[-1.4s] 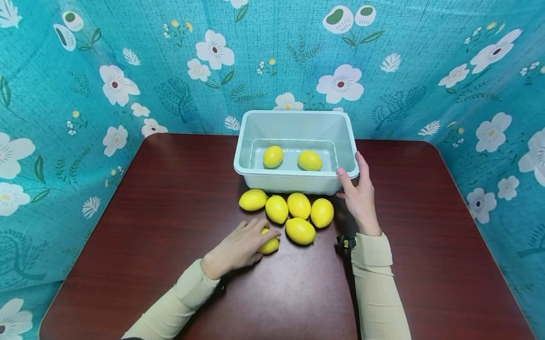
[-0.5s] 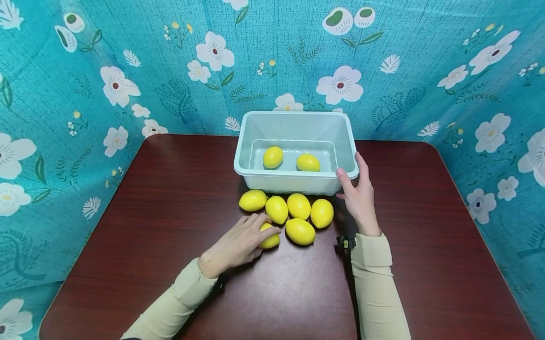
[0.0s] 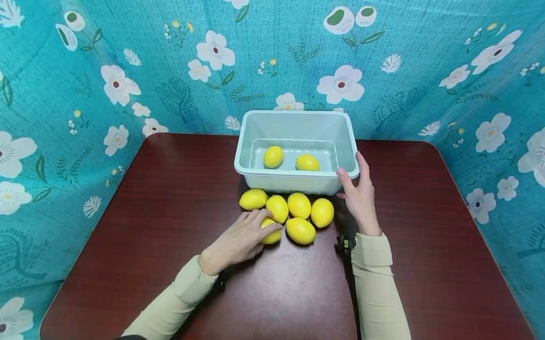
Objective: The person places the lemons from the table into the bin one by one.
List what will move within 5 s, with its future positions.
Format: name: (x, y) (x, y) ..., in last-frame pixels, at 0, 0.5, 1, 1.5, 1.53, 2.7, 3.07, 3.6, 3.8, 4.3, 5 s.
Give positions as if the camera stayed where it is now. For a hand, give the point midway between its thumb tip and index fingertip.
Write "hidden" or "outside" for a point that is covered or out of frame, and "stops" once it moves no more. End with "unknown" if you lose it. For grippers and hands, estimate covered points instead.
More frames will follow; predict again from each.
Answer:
yellow lemon: (269, 231) (271, 226) (268, 218) (267, 206) (267, 205) (268, 180) (268, 176) (270, 169) (269, 164) (263, 157) (265, 154)
left hand: (277, 236) (277, 232) (274, 225) (275, 212) (275, 211) (276, 185) (276, 180) (278, 172) (278, 168) (273, 158) (275, 158)

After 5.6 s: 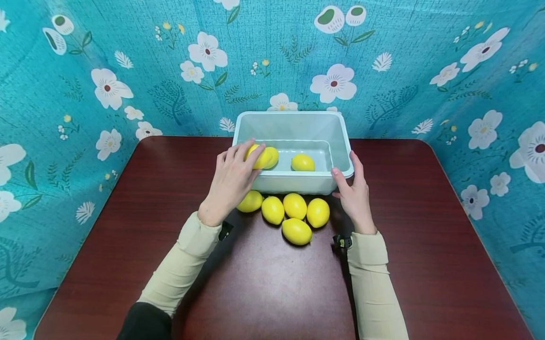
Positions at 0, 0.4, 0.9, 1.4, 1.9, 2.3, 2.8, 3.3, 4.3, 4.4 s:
yellow lemon: (257, 157) (286, 167) stops
left hand: (267, 159) (264, 158) (266, 164) (267, 174) (273, 187) (286, 202) (298, 219) (305, 232) stops

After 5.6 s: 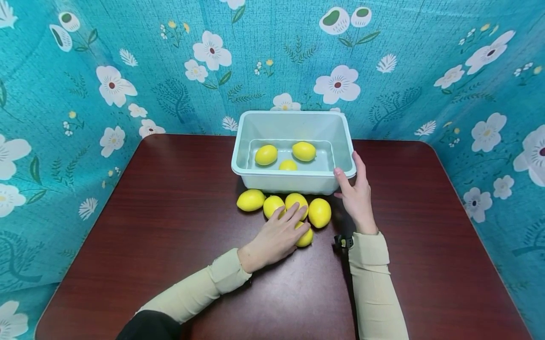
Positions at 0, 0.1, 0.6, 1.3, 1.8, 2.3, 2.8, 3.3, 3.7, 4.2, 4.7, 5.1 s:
yellow lemon: (300, 234) (300, 236) (302, 246) stops
left hand: (306, 236) (306, 238) (307, 246) (307, 248) (307, 248) (305, 248) (305, 249) (306, 248) (306, 249) (306, 249) stops

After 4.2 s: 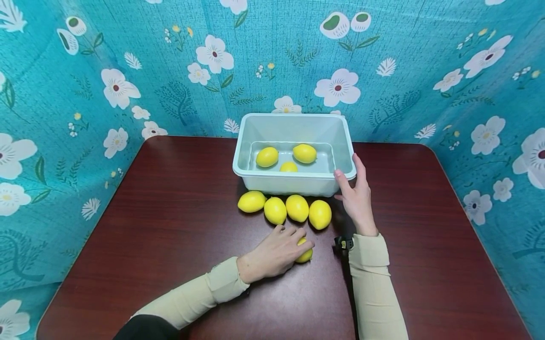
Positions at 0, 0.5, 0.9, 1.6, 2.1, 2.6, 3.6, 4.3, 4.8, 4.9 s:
yellow lemon: (301, 249) (301, 249) (300, 247) (299, 245) (298, 242) (296, 236) (296, 230) (296, 226) stops
left hand: (306, 250) (307, 249) (309, 246) (309, 244) (308, 240) (302, 235) (303, 229) (305, 225) stops

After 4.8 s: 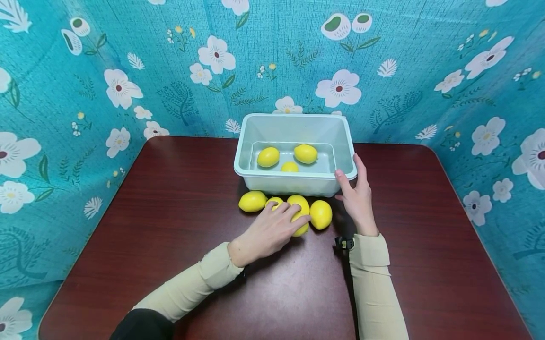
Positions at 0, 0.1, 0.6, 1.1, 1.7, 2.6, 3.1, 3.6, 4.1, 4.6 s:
yellow lemon: (297, 224) (297, 223) (296, 219) (295, 214) (292, 208) (292, 202) (291, 198) (287, 193) (281, 183) (275, 175)
left hand: (304, 222) (304, 222) (302, 218) (301, 213) (299, 208) (300, 204) (297, 199) (293, 193) (286, 185) (282, 177)

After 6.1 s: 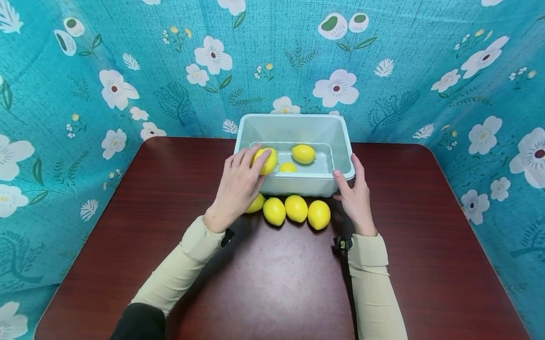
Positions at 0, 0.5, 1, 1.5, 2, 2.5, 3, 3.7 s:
left hand: (272, 164) (268, 159) (268, 159) (269, 159) (269, 158) (268, 161) (270, 165) (291, 184)

